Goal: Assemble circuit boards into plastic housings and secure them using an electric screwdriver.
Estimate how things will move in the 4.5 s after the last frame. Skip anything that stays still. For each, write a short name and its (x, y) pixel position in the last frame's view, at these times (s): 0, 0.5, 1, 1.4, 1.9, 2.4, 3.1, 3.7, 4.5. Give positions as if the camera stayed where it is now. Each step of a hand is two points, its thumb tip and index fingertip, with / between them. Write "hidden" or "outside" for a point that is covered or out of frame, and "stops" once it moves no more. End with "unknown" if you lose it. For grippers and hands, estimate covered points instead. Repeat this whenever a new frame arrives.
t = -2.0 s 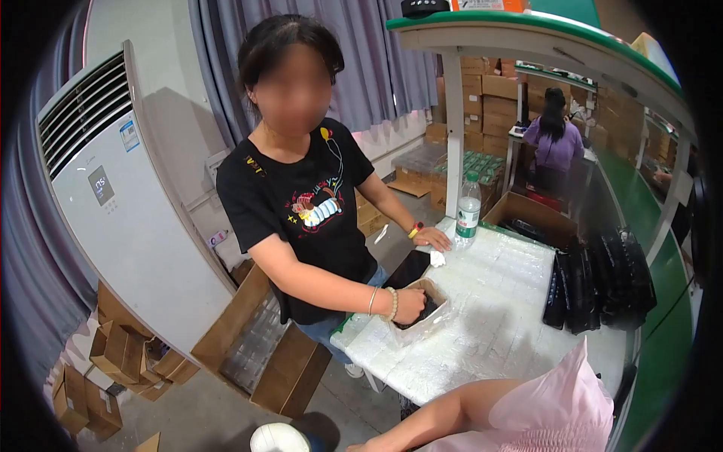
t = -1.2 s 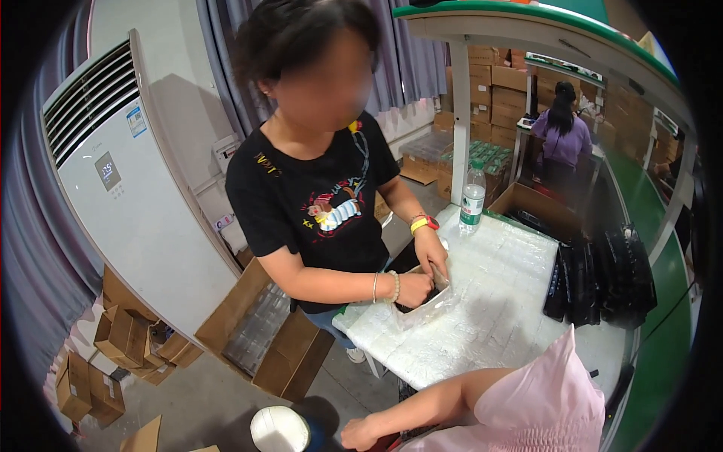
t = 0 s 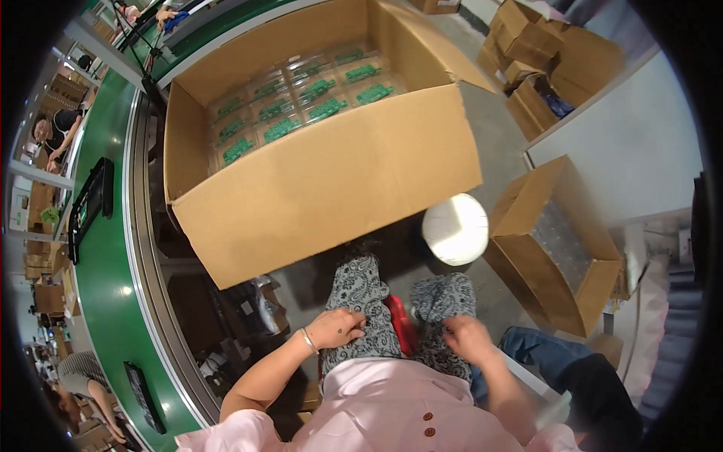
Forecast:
clear plastic tray: (299, 99) (299, 72) (294, 74) (311, 28) outside (630, 223) (584, 240) (567, 248) (565, 257)
large open cardboard box: (316, 136) (299, 63) (292, 68) (300, 62) (394, 12) (394, 12) hidden hidden hidden
left hand: (362, 324)/(358, 315) (298, 171)/(285, 160) (299, 181)/(289, 172) (296, 189)/(287, 176) (220, 27)/(225, 31) (543, 165)/(531, 157) (533, 201)/(526, 191) (517, 197)/(507, 182) (528, 215)/(540, 198)
right hand: (447, 333)/(448, 322) (317, 92)/(313, 89) (300, 105)/(301, 104) (283, 79)/(284, 77) outside (603, 249)/(604, 249) (565, 255)/(566, 254) (553, 252)/(552, 252) (548, 245)/(548, 242)

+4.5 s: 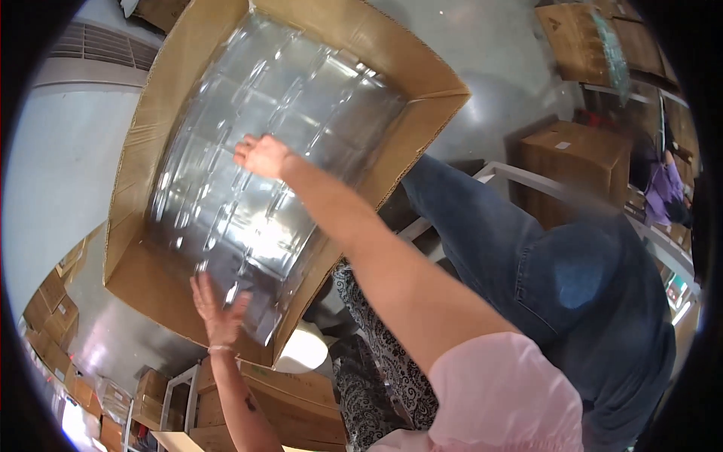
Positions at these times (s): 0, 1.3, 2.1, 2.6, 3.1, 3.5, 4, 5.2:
clear plastic tray: (265, 169) (258, 226) (258, 226) (258, 226) (258, 226) (258, 226) (258, 226) hidden
left hand: (232, 301)/(193, 281) (305, 345)/(300, 325) (298, 401)/(290, 384) (247, 387)/(243, 373) (344, 409)/(341, 393) (272, 399)/(265, 385) (315, 447)/(300, 444) (273, 435)/(268, 435)
right hand: (249, 162)/(243, 158) (350, 438)/(347, 428) (548, 371)/(555, 358) (538, 380)/(542, 371) (541, 385)/(544, 376) (541, 421)/(541, 417) outside (247, 426)/(248, 423)

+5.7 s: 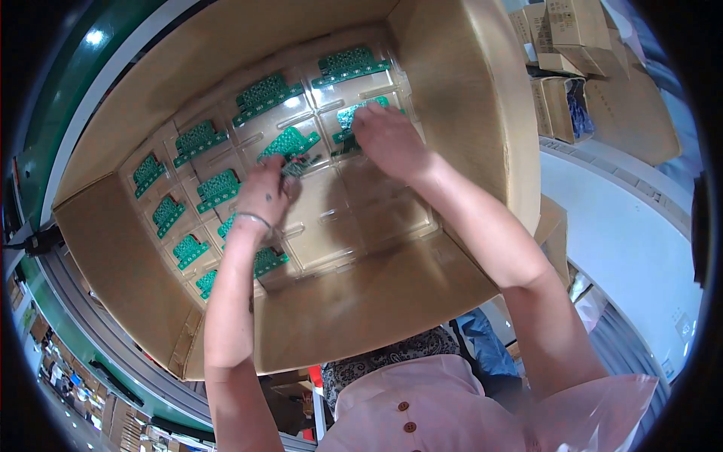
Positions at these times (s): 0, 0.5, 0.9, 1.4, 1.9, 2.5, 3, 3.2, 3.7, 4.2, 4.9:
stack of green circuit boards: (294, 165) (294, 131) (294, 106) (181, 178) (171, 172) (188, 219) (208, 258) (212, 257) (230, 288) (235, 290) (437, 377)
stack of green circuit boards: (356, 127) (339, 95) (333, 82) (292, 103) (208, 152) (227, 202) (247, 242) (249, 246) (272, 272) (265, 275) (434, 405)
left hand: (295, 186)/(288, 164) (278, 150)/(276, 127) (278, 120)/(275, 90) (186, 193)/(177, 164) (164, 192)/(152, 161) (190, 234)/(176, 207) (210, 276)/(197, 249) (214, 274)/(200, 248) (228, 309)/(218, 279) (230, 306)/(223, 274) (427, 393)/(452, 360)
right hand: (371, 145)/(365, 138) (360, 96)/(355, 92) (358, 83)/(344, 61) (308, 111)/(289, 89) (216, 148)/(205, 131) (239, 202)/(224, 184) (260, 244)/(249, 234) (261, 238)/(251, 228) (286, 279)/(272, 268) (288, 288)/(271, 259) (428, 427)/(448, 399)

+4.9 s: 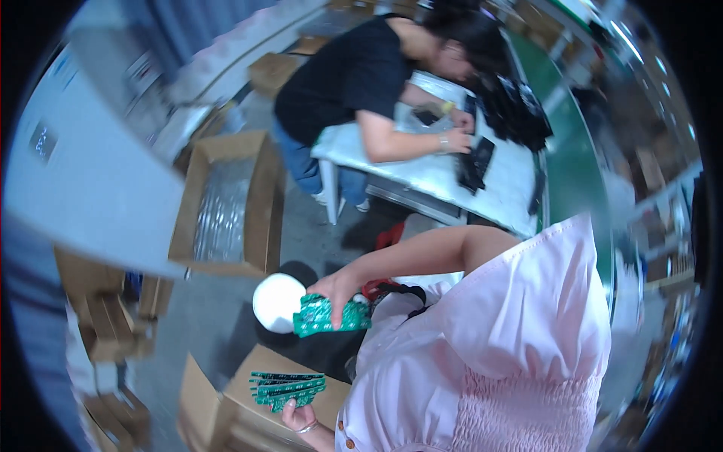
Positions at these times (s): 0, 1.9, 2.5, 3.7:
stack of green circuit boards: (286, 390) (373, 155) (407, 113) (419, 84)
stack of green circuit boards: (331, 314) (497, 138) (452, 89) (447, 95)
small box of black screws: (426, 115) (426, 115) (426, 115) (424, 131)
left hand: (293, 402)/(274, 382) (422, 159)/(436, 167) (407, 115)/(406, 114) (417, 93)/(416, 80)
right hand: (342, 330)/(313, 311) (500, 150)/(509, 135) (462, 101)/(463, 85) (432, 142)/(423, 124)

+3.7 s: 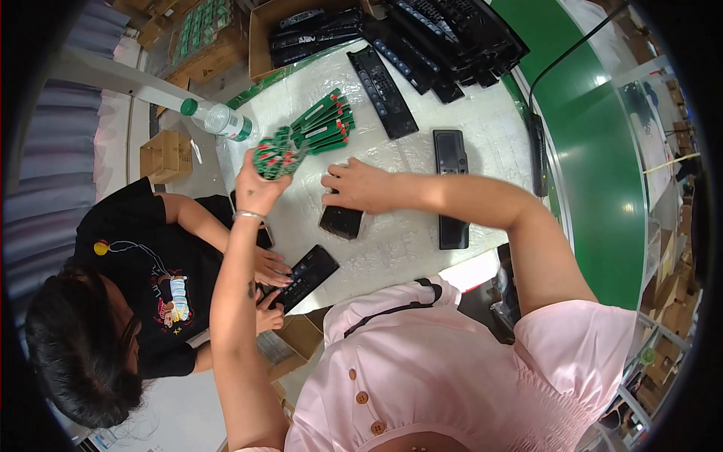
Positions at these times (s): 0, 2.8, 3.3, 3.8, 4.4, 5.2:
clear plastic tray: hidden (439, 429) (439, 429) (444, 408) (458, 430) outside
stack of green circuit boards: (278, 156) hidden hidden hidden hidden (351, 164)
right hand: (361, 206)/(333, 202) (359, 388)/(358, 387) (421, 432)/(421, 431) (432, 393)/(432, 392) (436, 432)/(434, 434) outside

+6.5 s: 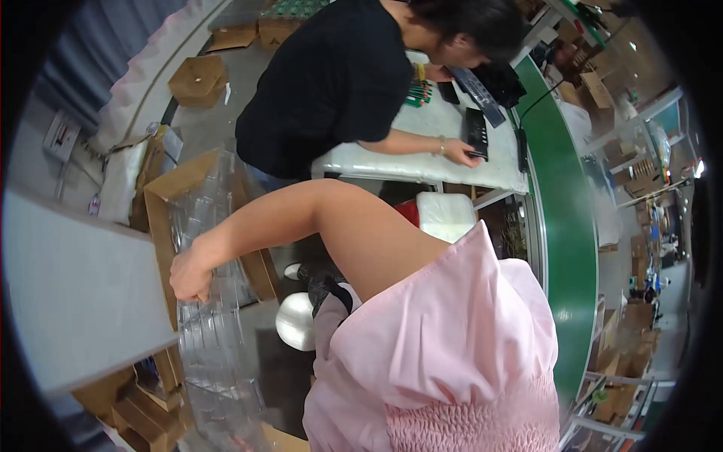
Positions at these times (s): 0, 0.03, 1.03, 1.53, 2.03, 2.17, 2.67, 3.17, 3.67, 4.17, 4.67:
clear plastic tray: (215, 316) (213, 308) (194, 261) (194, 262) (192, 279) (192, 279) (192, 279) (192, 279) (192, 279) (192, 279) hidden
large open cardboard box: (384, 418) (384, 418) (384, 418) (384, 418) (384, 418) (384, 418) (394, 429) (385, 426) (250, 413) (192, 443) outside
left hand: (236, 436)/(229, 426) (233, 428)/(226, 418) (241, 317)/(235, 328) (227, 317)/(219, 322) (246, 290)/(236, 290) (247, 303)/(242, 303) (447, 408)/(437, 380) (447, 395)/(438, 386) (347, 430)/(340, 419) outside (445, 335)/(445, 334)
right hand: (207, 301)/(201, 295) (203, 286)/(198, 281) (207, 230)/(204, 226) (226, 231)/(223, 229) (242, 233)/(239, 235) (240, 234)/(234, 236) (276, 410)/(253, 409) (304, 419)/(302, 416) (177, 284)/(170, 280) (198, 451)/(185, 445) (320, 361)/(316, 356)

